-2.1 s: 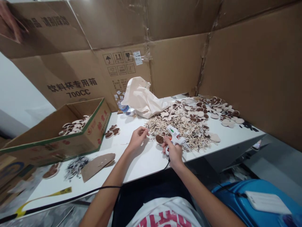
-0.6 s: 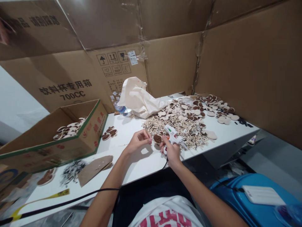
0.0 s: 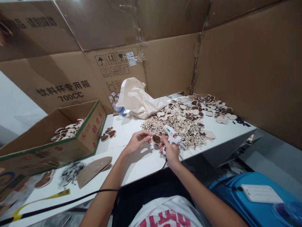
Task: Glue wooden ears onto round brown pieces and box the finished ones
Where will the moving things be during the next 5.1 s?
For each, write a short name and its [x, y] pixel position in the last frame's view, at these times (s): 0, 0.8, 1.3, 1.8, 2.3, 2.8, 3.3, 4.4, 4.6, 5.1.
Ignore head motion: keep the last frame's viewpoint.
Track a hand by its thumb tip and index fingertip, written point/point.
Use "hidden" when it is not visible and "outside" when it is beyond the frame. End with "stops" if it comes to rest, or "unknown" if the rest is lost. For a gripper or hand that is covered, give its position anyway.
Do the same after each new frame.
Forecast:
left hand: [151, 138]/[151, 137] [154, 144]/[152, 143] [156, 144]/[155, 143] [156, 143]/[155, 142] [156, 141]/[154, 141] [155, 140]/[154, 139] [155, 140]/[152, 136] [156, 139]/[154, 145] stops

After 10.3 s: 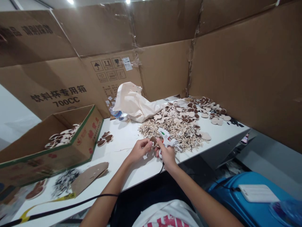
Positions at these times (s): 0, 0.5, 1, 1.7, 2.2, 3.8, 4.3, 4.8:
left hand: [153, 142]/[149, 151] [153, 142]/[150, 149] [154, 144]/[149, 150] [154, 145]/[152, 150] [154, 144]/[154, 151] [154, 145]/[153, 150] [154, 144]/[154, 149] [153, 144]/[150, 140]

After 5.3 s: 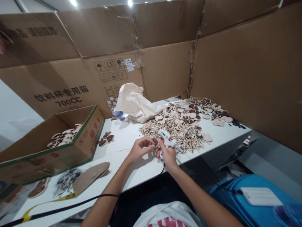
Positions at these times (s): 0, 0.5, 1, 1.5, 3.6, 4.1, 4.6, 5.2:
round brown piece with ears: [109, 138] [109, 138] [109, 138] [109, 138] [109, 138] [109, 138] [114, 137] [117, 138]

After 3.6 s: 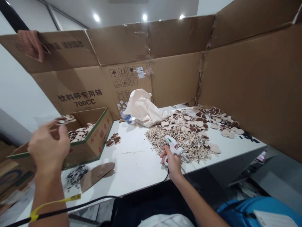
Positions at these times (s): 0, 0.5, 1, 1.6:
round brown piece with ears: [117, 139] [117, 139] [121, 138] [124, 139]

